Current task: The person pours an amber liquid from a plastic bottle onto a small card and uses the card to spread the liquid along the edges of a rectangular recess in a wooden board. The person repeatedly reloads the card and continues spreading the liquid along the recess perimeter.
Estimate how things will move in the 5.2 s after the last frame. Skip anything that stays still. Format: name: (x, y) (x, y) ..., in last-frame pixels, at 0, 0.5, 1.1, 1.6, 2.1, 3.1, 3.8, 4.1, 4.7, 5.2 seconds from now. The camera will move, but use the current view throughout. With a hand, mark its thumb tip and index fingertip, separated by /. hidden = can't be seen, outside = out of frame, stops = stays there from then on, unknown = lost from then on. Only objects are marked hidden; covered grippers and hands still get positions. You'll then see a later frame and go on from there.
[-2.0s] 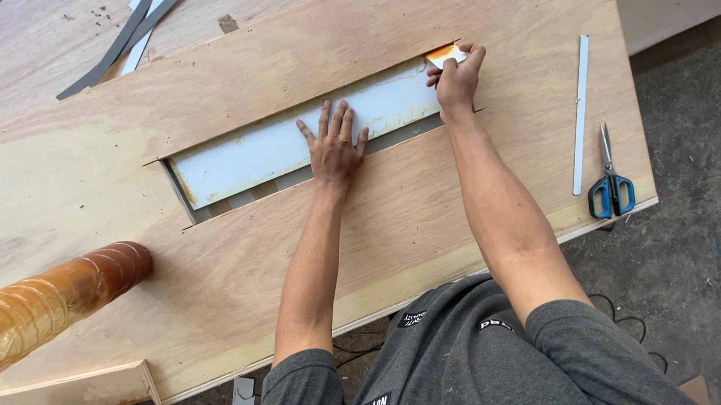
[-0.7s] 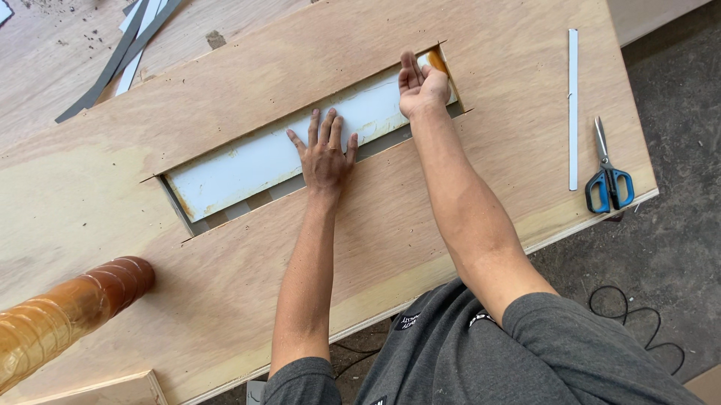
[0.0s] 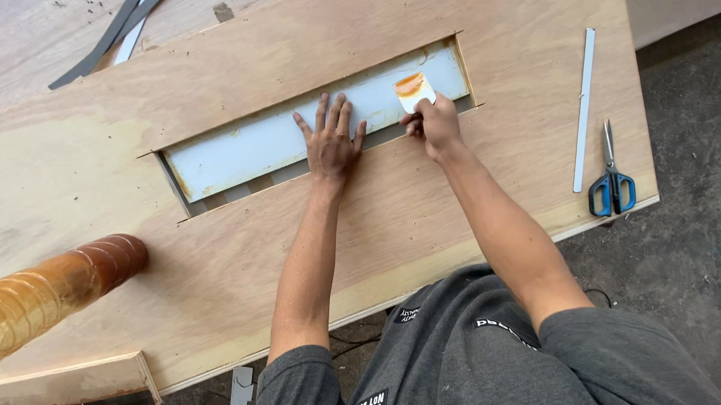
small glue-stained white card: (415, 91) (430, 64) (380, 64) (359, 88) (355, 78) (307, 112) (334, 100) (328, 104) (360, 75) (413, 79)
left hand: (363, 120)/(351, 104) (363, 120)/(350, 104) (358, 126)/(346, 110) (359, 131)/(345, 111) (308, 172)/(295, 147) (304, 168)/(295, 147) stops
right hand: (413, 100)/(411, 93) (434, 69)/(436, 63) (383, 92)/(384, 87) (364, 100)/(363, 94) (358, 101)/(359, 93) (308, 131)/(307, 127) (339, 114)/(340, 106) (328, 117)/(327, 110) (367, 96)/(365, 88) (412, 86)/(408, 74)

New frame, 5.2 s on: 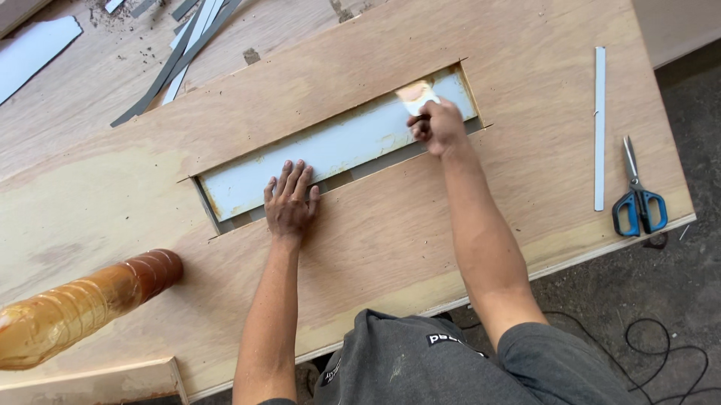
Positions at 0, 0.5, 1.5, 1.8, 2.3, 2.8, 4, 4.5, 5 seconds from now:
small glue-stained white card: (418, 97) (442, 81) (349, 140) (335, 128) (319, 139) (297, 139) (283, 207) (275, 219) (265, 139)
left hand: (315, 183)/(309, 165) (314, 183)/(309, 164) (317, 183)/(308, 165) (318, 185)/(308, 166) (313, 186)/(304, 175) (281, 200)/(271, 189) (287, 233)/(293, 235) (276, 241)/(281, 252) (269, 200)/(271, 198)
right hand: (416, 103)/(414, 92) (443, 94)/(442, 90) (350, 151)/(349, 141) (333, 139)/(335, 132) (320, 152)/(319, 143) (293, 150)/(304, 141) (295, 220)/(309, 239) (315, 221)/(315, 203) (270, 126)/(267, 124)

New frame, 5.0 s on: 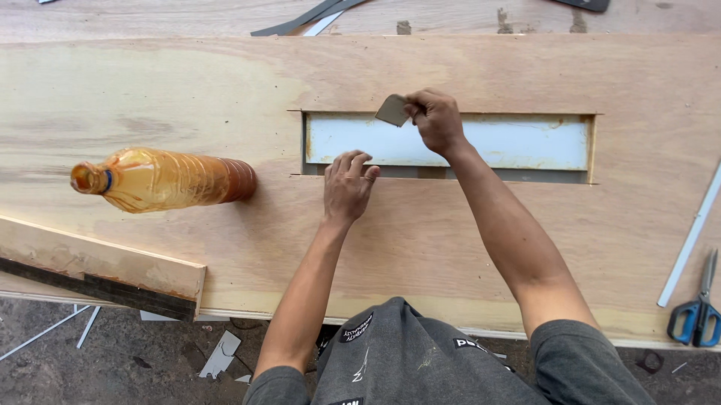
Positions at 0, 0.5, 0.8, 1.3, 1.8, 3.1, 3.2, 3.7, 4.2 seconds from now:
small glue-stained white card: (394, 110) (377, 108) (378, 106) (377, 97) (390, 97) (408, 103) (410, 109) (394, 125) (404, 121)
left hand: (377, 164)/(372, 164) (381, 165)/(375, 152) (378, 162)/(374, 152) (379, 162)/(374, 152) (376, 163)/(373, 152) (379, 165)/(372, 153) (379, 165)/(372, 154) (380, 165)/(372, 153) (372, 164)/(367, 149)
right hand: (405, 101)/(403, 98) (380, 95)/(385, 99) (384, 93)/(388, 97) (388, 88)/(390, 90) (416, 103)/(412, 99) (407, 115)/(409, 125) (415, 121)/(416, 130) (402, 132)/(406, 137) (406, 127)/(407, 140)

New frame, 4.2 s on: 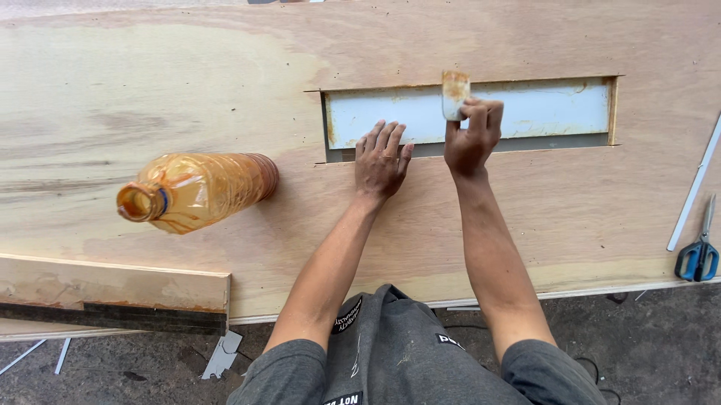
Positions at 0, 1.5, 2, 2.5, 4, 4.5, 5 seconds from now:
small glue-stained white card: (455, 94) (359, 87) (363, 107) (336, 105) (367, 119) (334, 102) (320, 97)
left hand: (412, 144)/(403, 128) (356, 153)/(350, 140) (348, 153)/(343, 135) (350, 151)/(342, 136) (310, 204)/(295, 197) (313, 200)/(295, 195) (314, 200)/(296, 195)
right hand: (455, 101)/(460, 116) (370, 94)/(373, 103) (363, 109)/(372, 118) (344, 101)/(350, 110) (375, 118)/(374, 105) (341, 101)/(341, 107) (314, 98)/(319, 110)

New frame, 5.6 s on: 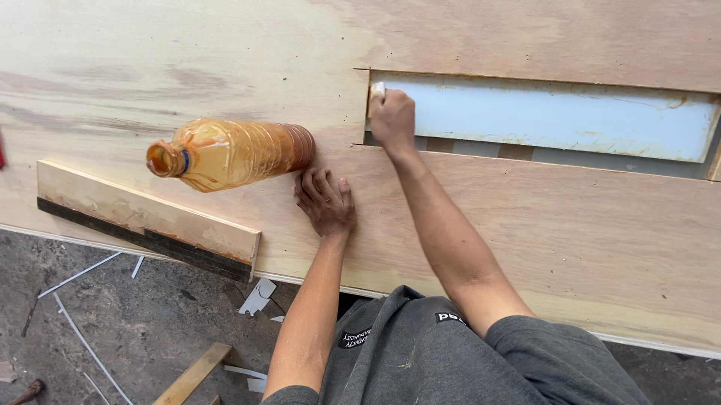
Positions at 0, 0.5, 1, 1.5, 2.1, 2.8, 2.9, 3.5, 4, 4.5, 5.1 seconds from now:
small glue-stained white card: (377, 92) (405, 98) (366, 108) (379, 130) (359, 124) (380, 127) (367, 126) (384, 120) (366, 123) (389, 120) (349, 116)
plastic bottle of amber liquid: (231, 153) (231, 153) (231, 153) (234, 135) (221, 125) (188, 130) (181, 131) stops
left hand: (343, 181)/(327, 171) (342, 180)/(326, 170) (344, 180)/(328, 170) (306, 151)/(263, 138) (292, 146)/(248, 125) (275, 165)/(224, 140) (272, 178)/(227, 157) (301, 187)/(278, 162) (303, 185)/(288, 164) stops
right hand: (375, 92)/(367, 114) (410, 92)/(402, 108) (371, 105)/(366, 120) (384, 116)/(389, 152) (342, 123)/(359, 110) (383, 116)/(383, 128) (367, 120)/(372, 134) (396, 117)/(387, 132) (365, 120)/(364, 132) (392, 114)/(385, 130) (364, 106)/(360, 121)

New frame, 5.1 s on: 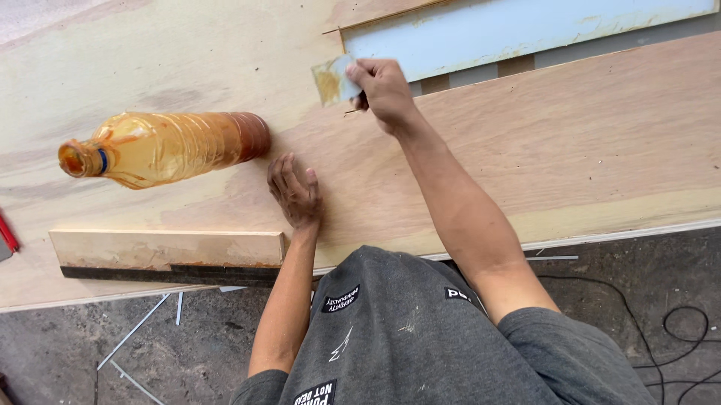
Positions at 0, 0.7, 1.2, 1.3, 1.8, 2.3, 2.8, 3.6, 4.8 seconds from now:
small glue-stained white card: (336, 80) (354, 61) (349, 36) (372, 34) (402, 48) (545, 272) (679, 220) (632, 185) (608, 164)
long white glue-stained laminate sheet: (530, 27) (530, 27) (530, 27) (530, 27) (530, 27) (532, 7) (526, 5) (533, 7) (529, 16)
left hand: (308, 168)/(292, 154) (307, 169)/(295, 154) (305, 171)/(294, 156) (304, 171)/(293, 155) (305, 178)/(298, 165) (438, 78)/(439, 38) (420, 72)/(443, 50) (442, 71)/(461, 67) (450, 68)/(451, 75)
right hand: (347, 64)/(348, 81) (361, 54)/(366, 75) (351, 33)/(352, 56) (373, 18)/(379, 37) (420, 41)/(405, 30) (565, 278)/(554, 269) (707, 226)/(685, 219) (658, 188)/(634, 193) (632, 163)/(613, 168)

